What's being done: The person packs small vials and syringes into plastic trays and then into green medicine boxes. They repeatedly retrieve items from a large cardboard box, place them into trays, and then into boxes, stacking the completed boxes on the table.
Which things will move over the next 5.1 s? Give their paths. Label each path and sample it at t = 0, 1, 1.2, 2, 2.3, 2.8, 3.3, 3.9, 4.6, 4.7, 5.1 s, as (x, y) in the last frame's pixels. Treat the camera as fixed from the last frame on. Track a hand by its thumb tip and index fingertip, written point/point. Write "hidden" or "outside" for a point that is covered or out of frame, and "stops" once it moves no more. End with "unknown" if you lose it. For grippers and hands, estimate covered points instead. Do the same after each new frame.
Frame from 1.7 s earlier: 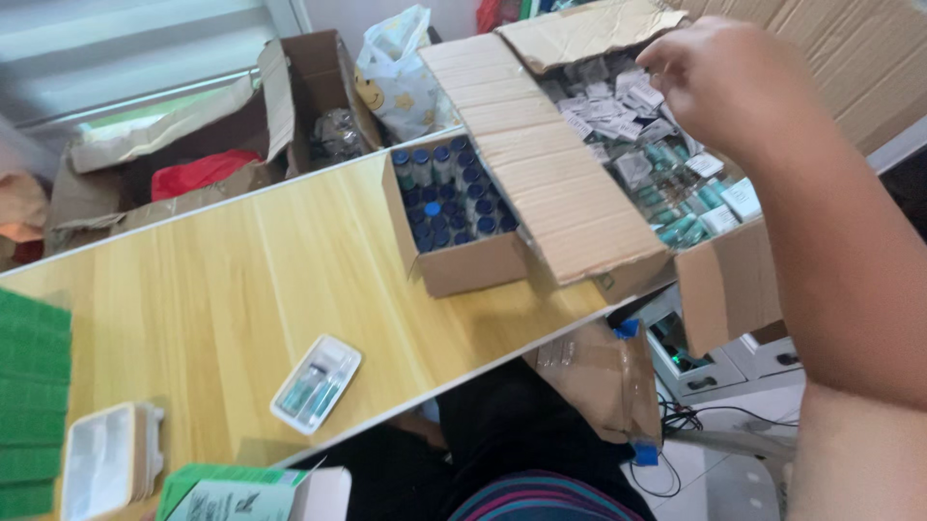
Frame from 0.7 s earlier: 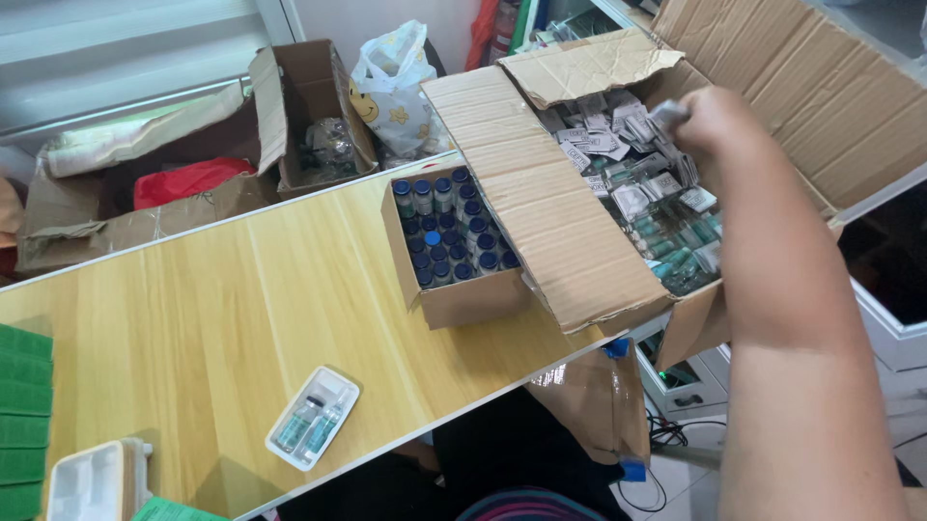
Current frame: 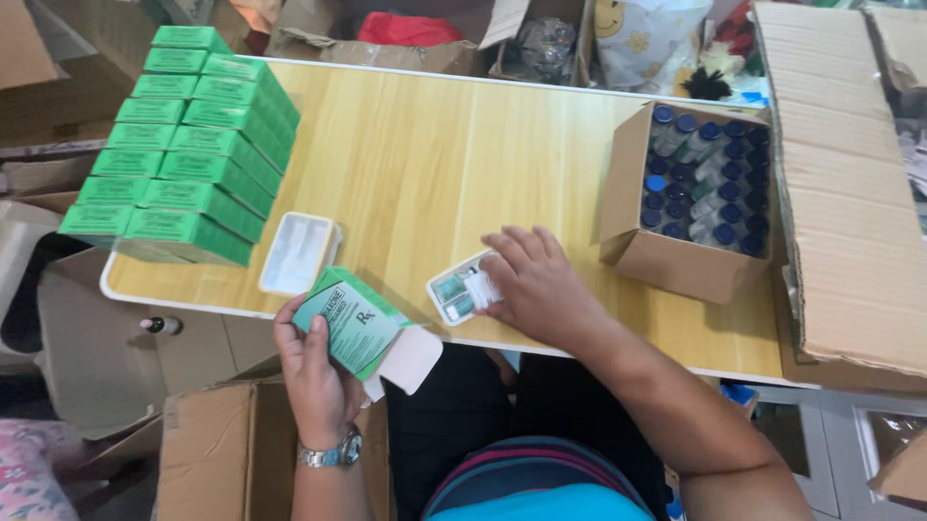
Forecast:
green medicine box: (352, 324) (410, 258) (410, 258) (410, 258) (410, 258) (431, 255) (454, 266) (470, 267) (477, 256) (481, 255) (488, 265)
white plastic tray filled with vial and ampoule: (466, 288) (495, 252) (495, 264) (500, 272) (532, 257) (501, 283) (505, 276) hidden hidden hidden hidden
folded white leaflet: (481, 288) (508, 258) (507, 269) (492, 268) (527, 250) (492, 281) hidden hidden hidden hidden hidden
left hand: (318, 321)/(307, 295) (414, 288)/(335, 247) (439, 297)/(383, 244) (510, 315)/(465, 263) (479, 322)/(474, 264) (435, 293)/(451, 226) (474, 302)/(467, 236) (476, 299)/(447, 236) (512, 276)/(441, 220) (516, 275)/(445, 215) (521, 281)/(461, 237)
right hand: (481, 317)/(482, 264) (504, 280)/(500, 260) (504, 292)/(499, 272) (506, 260)/(504, 241) (531, 250)/(512, 247) (493, 281)/(504, 261) (497, 263)/(504, 243) (508, 274)/(508, 250) (506, 273)/(518, 224) (511, 271)/(527, 226) (527, 258)/(520, 237)

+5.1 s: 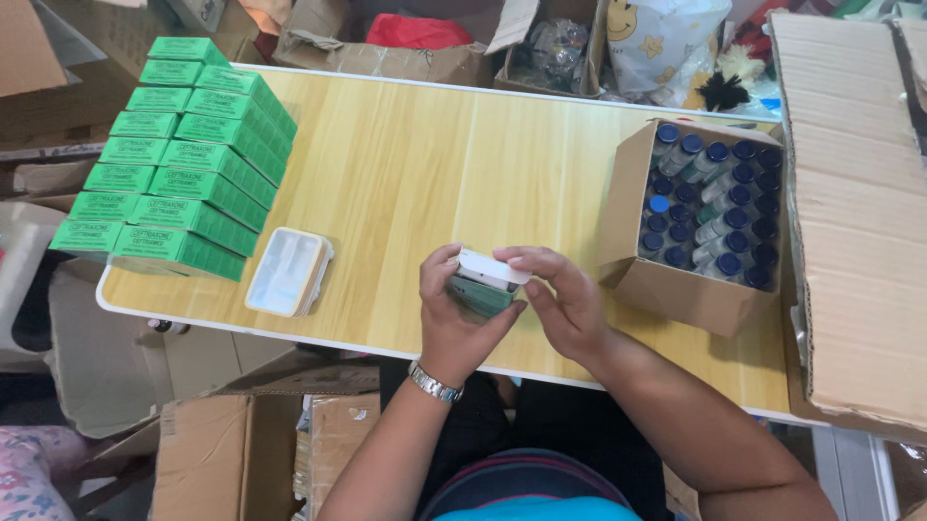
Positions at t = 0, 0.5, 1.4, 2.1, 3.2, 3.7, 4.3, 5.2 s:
green medicine box: (482, 287) (469, 281) (465, 293) (464, 294) (429, 287) (435, 223) (351, 83) (285, 60)
left hand: (517, 303)/(453, 259) (510, 299)/(433, 255) (508, 309)/(439, 258) (508, 307)/(446, 263) (446, 321)/(425, 281) (386, 344)/(375, 328) (233, 333)/(210, 328) (252, 362)/(201, 369)
right hand: (522, 282)/(514, 261) (490, 230)/(488, 231) (463, 308)/(440, 248) (461, 296)/(460, 281) (473, 308)/(453, 247) (434, 259)/(434, 206) (352, 104)/(354, 69) (374, 68)/(378, 49)

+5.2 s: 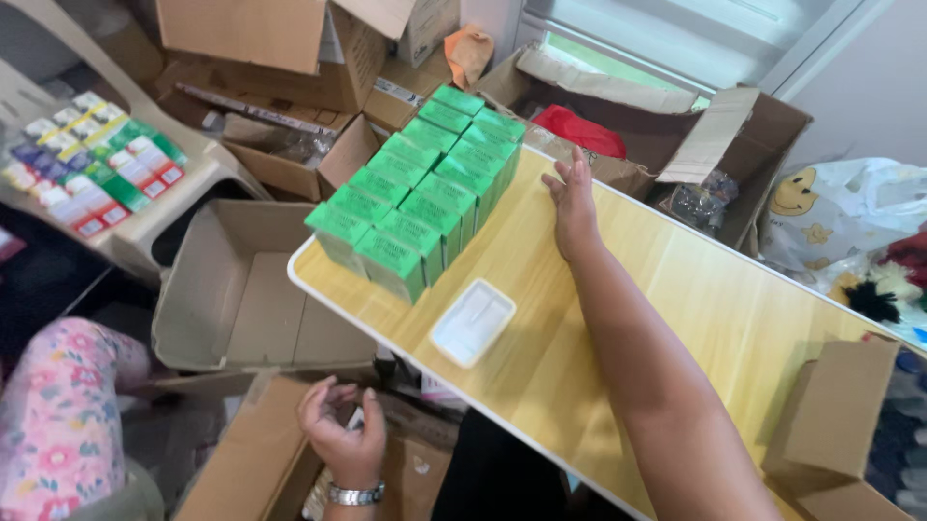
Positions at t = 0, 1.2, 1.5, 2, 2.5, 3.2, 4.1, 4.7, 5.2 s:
tall stack of plastic trays: hidden (354, 470) (356, 461) (376, 494) outside outside (429, 507) outside outside
small bunch of white plastic trays: hidden hidden hidden hidden hidden hidden (342, 506) (348, 512) outside
left hand: (369, 393)/(327, 383) (376, 498)/(355, 459) (372, 480)/(336, 447) (386, 520)/(365, 481) outside/(401, 488) outside/(406, 502) (367, 512)/(337, 475) outside/(320, 492) (450, 427)/(385, 386)
right hand: (578, 169)/(575, 151) outside outside outside/(379, 478) outside/(402, 490) outside/(408, 512) outside/(429, 452) outside/(424, 502) (516, 377)/(498, 357)

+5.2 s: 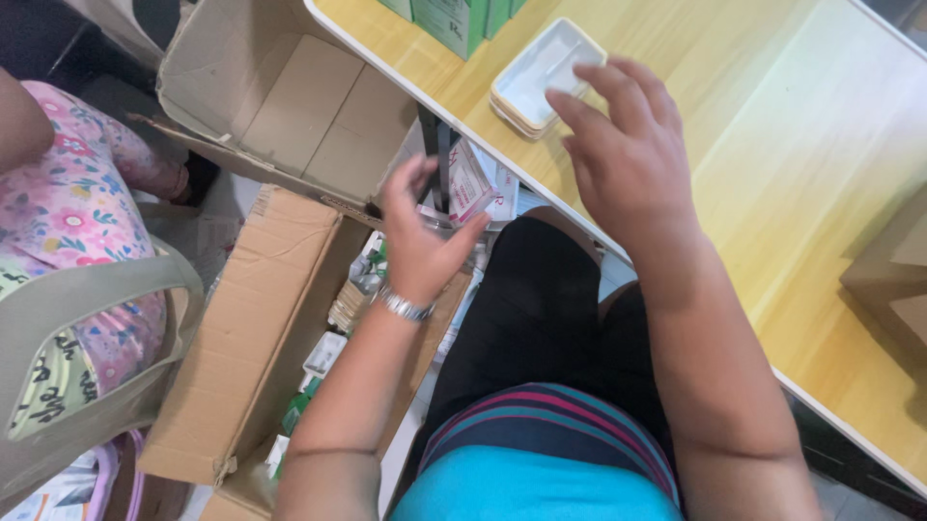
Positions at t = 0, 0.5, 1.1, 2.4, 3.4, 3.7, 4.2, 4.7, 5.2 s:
short stack of white plastic trays: (546, 78) (547, 212) (549, 244) (474, 160) (530, 258) (537, 269) (541, 283) (544, 253) (542, 268)
white plastic tray: hidden hidden hidden (701, 176) (713, 192) stops
left hand: (481, 219)/(416, 166) (559, 234)/(536, 155) (559, 253)/(548, 189) (466, 195)/(434, 155) (543, 263)/(508, 179) (547, 279)/(521, 190) (553, 296)/(527, 195) (554, 278)/(535, 227) (549, 300)/(530, 258)
right hand: (568, 149)/(554, 115) (567, 222)/(558, 204) (570, 254)/(602, 230) (683, 216)/(673, 189) (549, 276)/(539, 267) (552, 290)/(545, 278) (557, 300)/(547, 291) (543, 285)/(562, 277) (550, 300)/(565, 295)

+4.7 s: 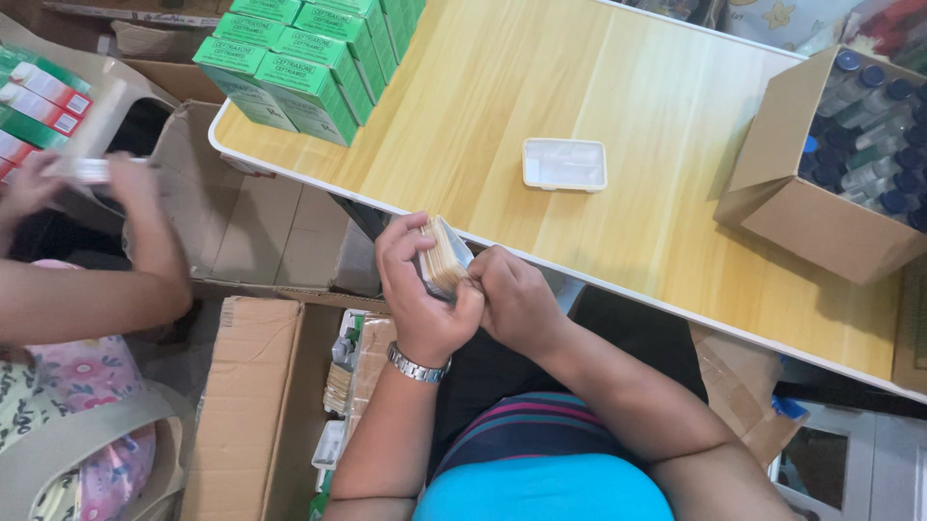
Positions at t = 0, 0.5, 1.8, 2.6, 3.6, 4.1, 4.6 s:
short stack of white plastic trays: (446, 258) (444, 270) (449, 265) (411, 154) (443, 134) stops
white plastic tray: (565, 164) (565, 164) (565, 164) (565, 164) (556, 157) (636, 197) (625, 199)
white plastic tray: hidden (463, 262) (467, 258) (566, 227) (589, 215) (603, 245) (582, 231)
left hand: (463, 276)/(426, 238) (461, 296)/(426, 265) (462, 284)/(437, 248) (432, 179)/(395, 173) (608, 254)/(613, 156) (583, 277)/(653, 233) (597, 278)/(600, 248)
right hand: (465, 285)/(477, 273) (473, 296)/(482, 288) (468, 294)/(472, 287) (565, 261)/(551, 250) (728, 271)/(748, 276) (915, 216)/(914, 174) (875, 214)/(869, 181)

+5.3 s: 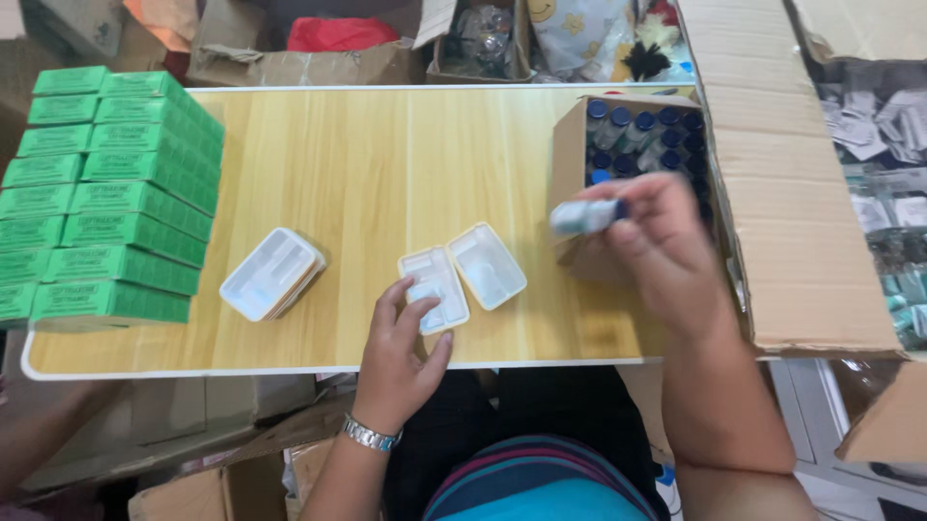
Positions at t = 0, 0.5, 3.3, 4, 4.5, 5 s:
white plastic tray: (433, 289) (443, 283) (455, 297) (446, 300) (448, 300) (446, 312)
glass vial with blue cap: (588, 216) (460, 262) (446, 311) (445, 316) (445, 316) (444, 329)
clear ampoule with teal label: hidden hidden (810, 436) (462, 306) (464, 306) (463, 317)
left hand: (447, 339)/(434, 305) (453, 334)/(438, 313) (478, 339)/(435, 260) (475, 340)/(445, 283) (471, 338)/(453, 287) (470, 355)/(449, 298)
right hand: (612, 230)/(615, 203) (456, 242)/(462, 234) (841, 457)/(885, 402) (473, 325)/(467, 308) (468, 330)/(476, 309) (474, 350)/(461, 322)

